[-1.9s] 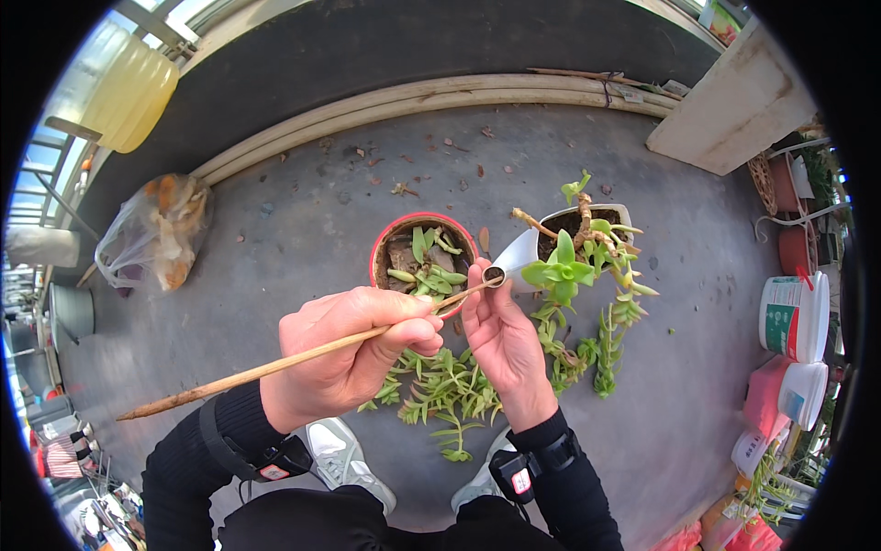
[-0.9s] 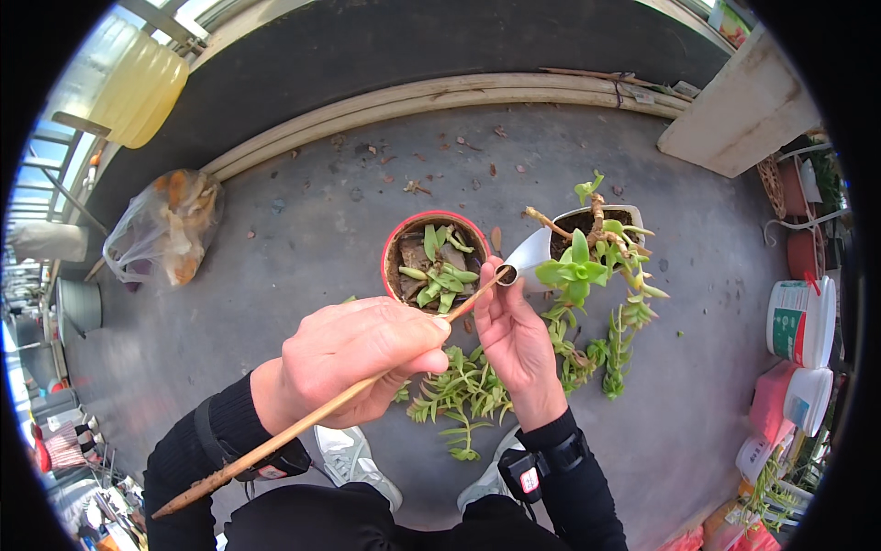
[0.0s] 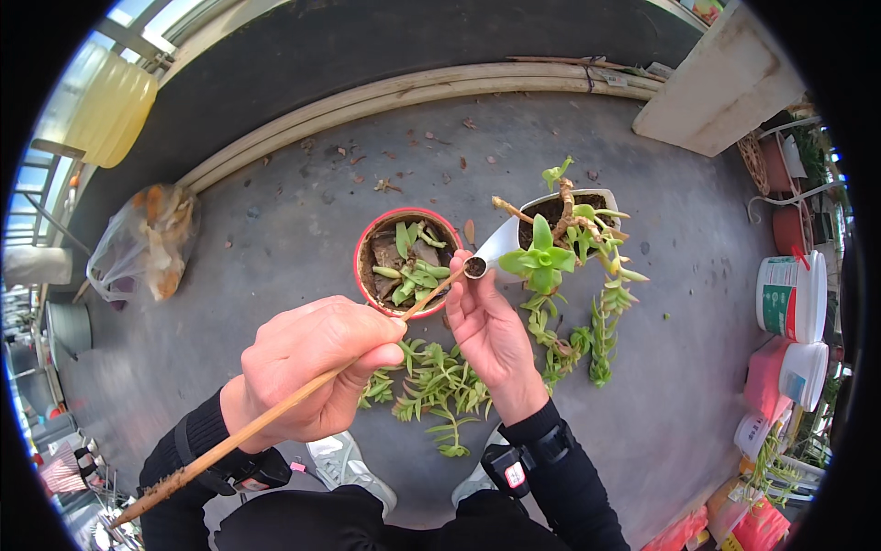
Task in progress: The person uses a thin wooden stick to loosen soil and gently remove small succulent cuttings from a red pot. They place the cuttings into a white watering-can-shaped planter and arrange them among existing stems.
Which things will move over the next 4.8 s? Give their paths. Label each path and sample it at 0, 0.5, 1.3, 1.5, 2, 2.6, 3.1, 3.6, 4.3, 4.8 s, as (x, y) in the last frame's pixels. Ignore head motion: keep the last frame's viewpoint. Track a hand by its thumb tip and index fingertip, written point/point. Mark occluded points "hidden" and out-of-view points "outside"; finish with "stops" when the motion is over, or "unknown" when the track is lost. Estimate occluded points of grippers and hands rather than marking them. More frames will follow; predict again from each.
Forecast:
thin wooden stick: (303, 393) (288, 338) (329, 389) (302, 375) (291, 307) (289, 320) (294, 300) (273, 296) (265, 263) (282, 291)
left hand: (396, 347)/(399, 325) (396, 318)/(391, 302) (418, 345)/(414, 327) (394, 343)/(390, 322) (371, 293)/(383, 281) (356, 307)/(363, 291) (324, 293)/(333, 283) (309, 287)/(319, 280) (227, 237)/(237, 255) (301, 286)/(302, 272)
right hand: (492, 271)/(468, 252) (491, 273)/(468, 252) (491, 271)/(471, 253) (491, 270)/(470, 253) (487, 271)/(467, 252) (488, 272)/(458, 256) (458, 275)/(444, 266) (464, 274)/(450, 266) (468, 269)/(452, 269) (457, 301)/(435, 269)

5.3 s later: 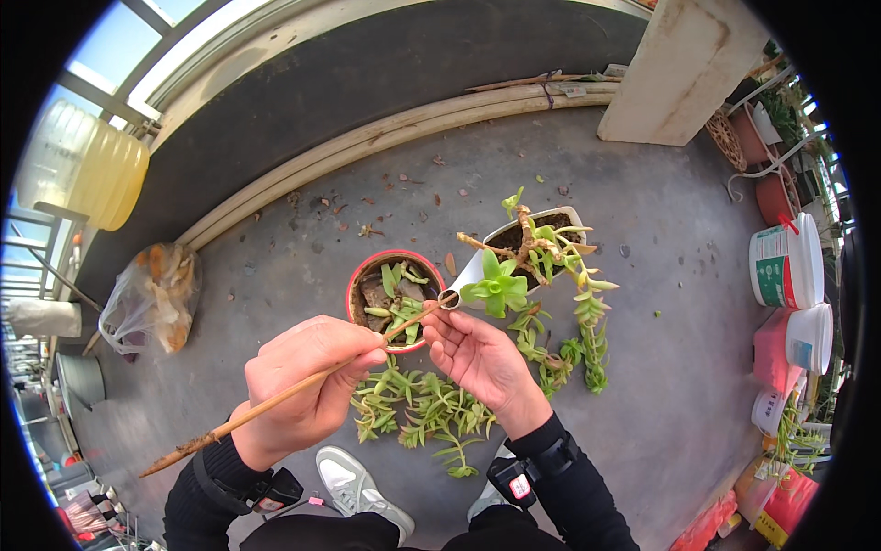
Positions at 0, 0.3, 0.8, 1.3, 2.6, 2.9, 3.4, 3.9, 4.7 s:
thin wooden stick: (310, 382) (303, 384) (277, 330) (304, 284) (321, 307) (311, 319) stops
left hand: (367, 350)/(372, 341) (360, 355)/(365, 345) (285, 319)/(286, 322) (303, 307)/(284, 298) (322, 319)/(314, 317) (345, 350)/(337, 343) (348, 385)/(338, 360) (372, 384)/(377, 371) (310, 381)/(304, 371)
right hand: (459, 314)/(429, 304) (456, 313)/(428, 305) (442, 313)/(427, 326) (403, 361)/(390, 367) (483, 374)/(476, 359) (459, 369)/(451, 355) (508, 372)/(501, 358) (460, 386)/(455, 362) (396, 402)/(383, 386)

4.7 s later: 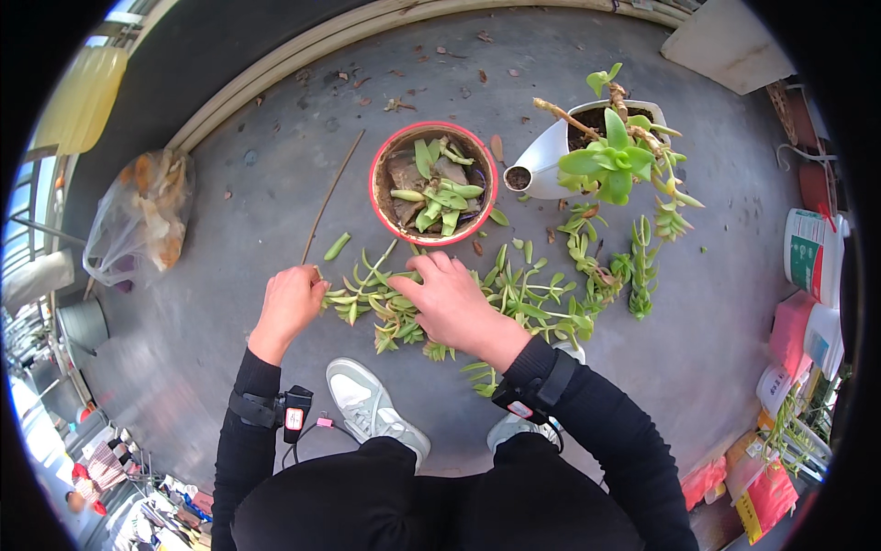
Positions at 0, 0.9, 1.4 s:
long-stemmed succulent cutting: (358, 288) (338, 284) (338, 284)
pale plump-leaved succulent cutting: (395, 318) (419, 300) (417, 303)
left hand: (320, 283)/(313, 272) (412, 310)/(409, 280) (414, 316)/(418, 294)
right hand: (422, 307)/(407, 288) (463, 289)/(447, 259) (448, 306)/(440, 267)

